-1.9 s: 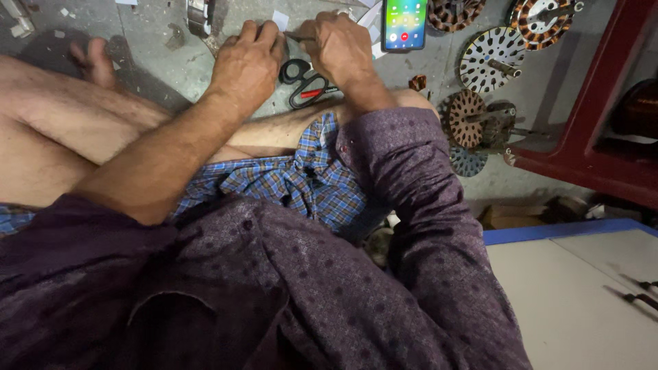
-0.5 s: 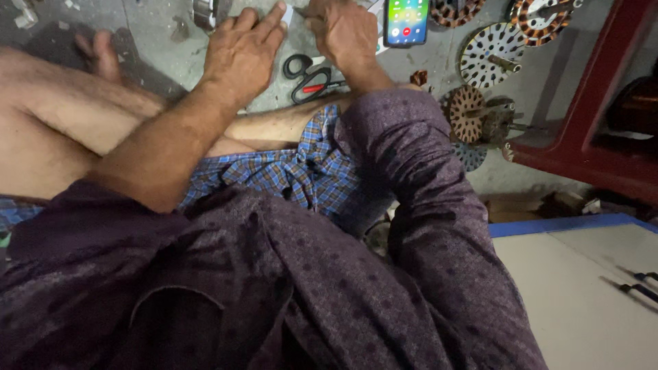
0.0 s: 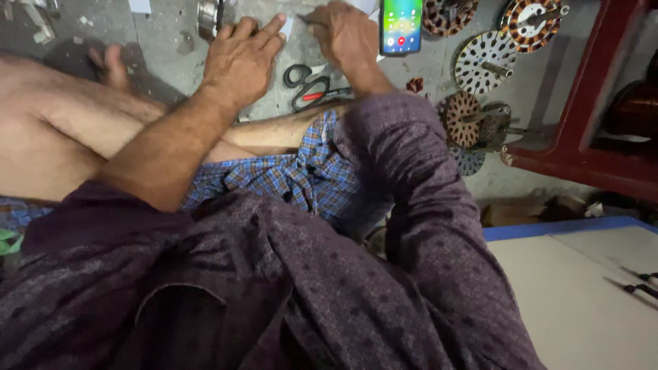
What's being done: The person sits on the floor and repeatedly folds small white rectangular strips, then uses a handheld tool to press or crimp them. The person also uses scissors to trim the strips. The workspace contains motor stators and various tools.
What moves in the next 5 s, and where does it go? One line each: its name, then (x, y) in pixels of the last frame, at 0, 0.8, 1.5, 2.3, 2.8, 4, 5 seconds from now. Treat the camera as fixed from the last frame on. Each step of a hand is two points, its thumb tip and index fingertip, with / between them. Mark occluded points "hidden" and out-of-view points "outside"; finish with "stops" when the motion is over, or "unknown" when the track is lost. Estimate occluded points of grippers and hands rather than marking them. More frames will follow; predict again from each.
bare metal motor stator: (210, 17) (210, 17) (210, 17) (210, 17) (217, 15) (236, 22) (242, 16)
teal-handled pliers: (311, 21) (301, 38) (303, 29) (354, 38) (347, 22) stops
small white strip: (286, 28) (286, 30) (287, 25) (285, 29) (288, 28) (263, 20) (261, 17)
left hand: (269, 61)/(280, 39) (270, 62)/(281, 34) (268, 60)/(280, 36) (175, 2)/outside (194, 8)/(181, 13) (250, 11)/(246, 3) outside/(207, 3)
right hand: (311, 26)/(310, 17) (303, 42)/(298, 33) (305, 38)/(306, 29) (288, 39)/(298, 15) (291, 38)/(296, 19) (273, 20)/(274, 10) (264, 21)/(268, 9)

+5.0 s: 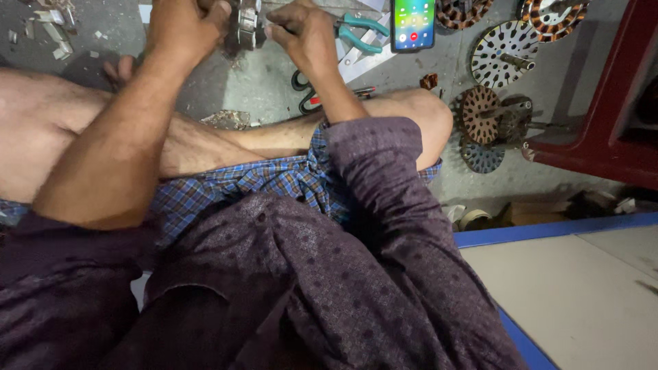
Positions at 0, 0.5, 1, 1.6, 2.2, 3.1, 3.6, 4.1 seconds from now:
small white strip: (266, 24) hidden hidden (262, 25) (260, 20) (252, 18) hidden hidden
left hand: (225, 4)/(213, 13) (239, 23)/(244, 10) (242, 26)/(243, 13) (242, 27)/(242, 14) (237, 26)/(244, 13) (235, 23)/(234, 18) (231, 31)/(236, 23) (227, 33)/(227, 30)
right hand: (269, 28)/(273, 15) (267, 21)/(265, 19) (268, 33)/(268, 22) (274, 28)/(273, 19) (264, 27)/(269, 19) (261, 25)/(260, 14) (271, 28)/(268, 22) (271, 24)/(266, 18)

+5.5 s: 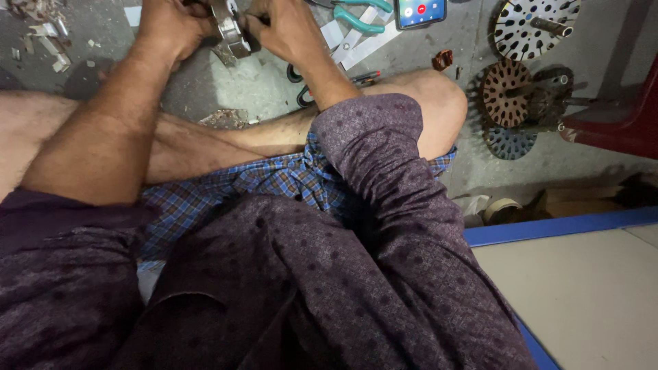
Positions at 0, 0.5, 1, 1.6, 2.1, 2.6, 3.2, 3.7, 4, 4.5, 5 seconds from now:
bare metal motor stator: (229, 28) (227, 27) (228, 25) (230, 26) (232, 27) (231, 21) (236, 23) (229, 21) (220, 20) (208, 18) (218, 7)
left hand: (228, 24)/(218, 2) (218, 25)/(212, 3) (213, 18)/(204, 8) (245, 63)/(222, 9) (239, 65)/(224, 1) (237, 60)/outside (240, 59)/outside (236, 38)/(217, 24) (228, 35)/(207, 18) (224, 18)/(214, 9) outside/(199, 11)
right hand: (247, 20)/(255, 21) (244, 16)/(244, 12) (253, 17)/(250, 10) (248, 32)/(246, 21) (256, 41)/(254, 29) (274, 44)/(251, 28) (269, 44)/(252, 29) (311, 16)/(300, 9) (337, 17)/(327, 12) (328, 38)/(329, 34) (322, 52)/(323, 33)

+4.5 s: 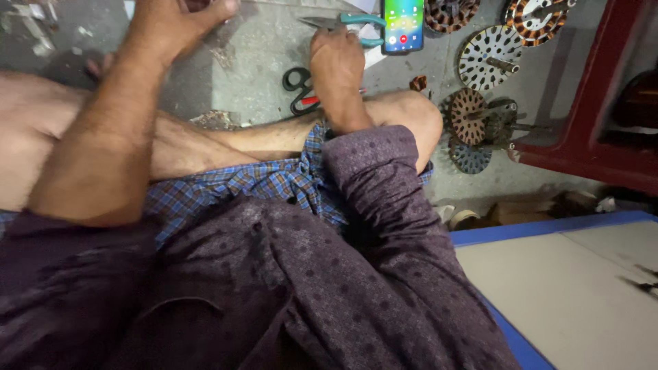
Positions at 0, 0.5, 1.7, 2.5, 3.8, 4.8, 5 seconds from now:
bare metal motor stator: (211, 8) outside (192, 14) outside stops
small white strip: hidden hidden (284, 38) (254, 29) (256, 11) (243, 30) (251, 59)
left hand: (231, 9)/outside outside (187, 7)/(167, 7) (223, 38)/(243, 9) (247, 5)/(249, 5) (242, 28)/(245, 4) (248, 56)/(251, 36)
right hand: (326, 43)/(326, 39) (319, 55)/(321, 37) (295, 35)/(286, 19) (267, 31)/(261, 4) (270, 15)/outside (266, 74)/(271, 42) (275, 81)/(281, 44)

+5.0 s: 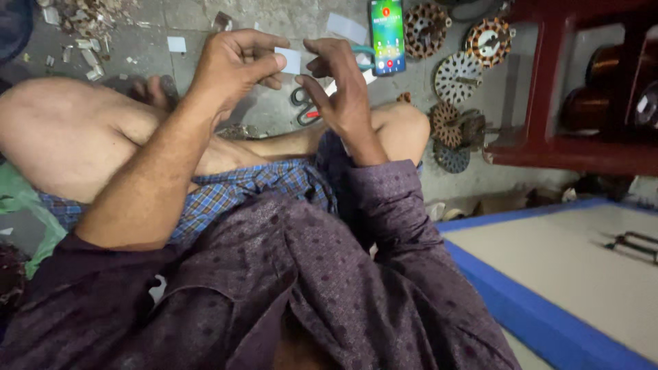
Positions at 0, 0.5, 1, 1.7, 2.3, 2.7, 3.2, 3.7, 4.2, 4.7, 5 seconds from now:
black and red scissors: (309, 105) (307, 95) (309, 95) (286, 91) (297, 88) stops
small white strip: (288, 61) (283, 61) (278, 52) (281, 46) (278, 40) stops
left hand: (283, 60)/(285, 45) (285, 63)/(285, 46) (286, 58)/(284, 39) (289, 51)/(287, 31) (286, 45)/(284, 25) (288, 42)/(287, 24) (285, 44)/(284, 25) stops
right hand: (304, 80)/(313, 48) (311, 88)/(313, 76) (281, 115)/(278, 111) (294, 101)/(294, 85) (299, 113)/(300, 80) (294, 142)/(298, 93) (287, 142)/(299, 92) (285, 139)/(299, 92) (289, 142)/(300, 94) (286, 140)/(300, 92) (286, 137)/(298, 92)

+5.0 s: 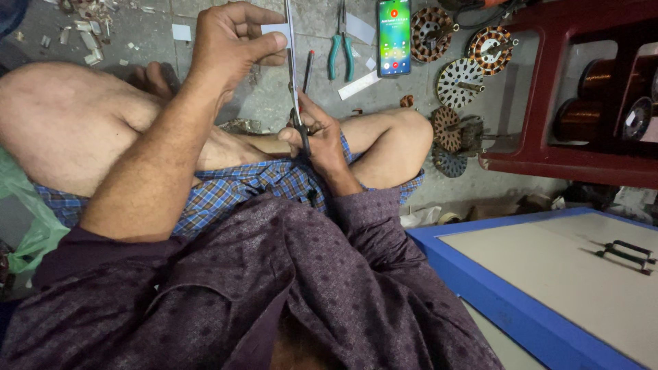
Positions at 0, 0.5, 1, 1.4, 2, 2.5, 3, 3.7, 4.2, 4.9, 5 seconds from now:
black and red scissors: (295, 90) (309, 61) (317, 35) (324, 1) stops
small white strip: (276, 36) (276, 36) (285, 30) (298, 24) (298, 40) (301, 40) (304, 43) (301, 38) (302, 37) (308, 37) (307, 32)
left hand: (282, 39)/(281, 20) (276, 37)/(280, 20) (280, 24)/(280, 13) (281, 21)/(283, 20) (292, 35)/(291, 31) (296, 37)/(297, 29) (302, 36)/(300, 32) (298, 30)/(294, 28) (300, 29)/(297, 27) (301, 34)/(301, 29) (299, 27)/(300, 19)
right hand: (282, 134)/(295, 90) (289, 73)/(310, 28) (306, 54)/(313, 9) (307, 26)/(309, 15) (307, 41)/(308, 36) (307, 41)/(307, 29) (309, 41)/(309, 34) (307, 36)/(308, 30) (308, 35)/(309, 30) (311, 33)/(312, 29) (314, 31)/(314, 25)

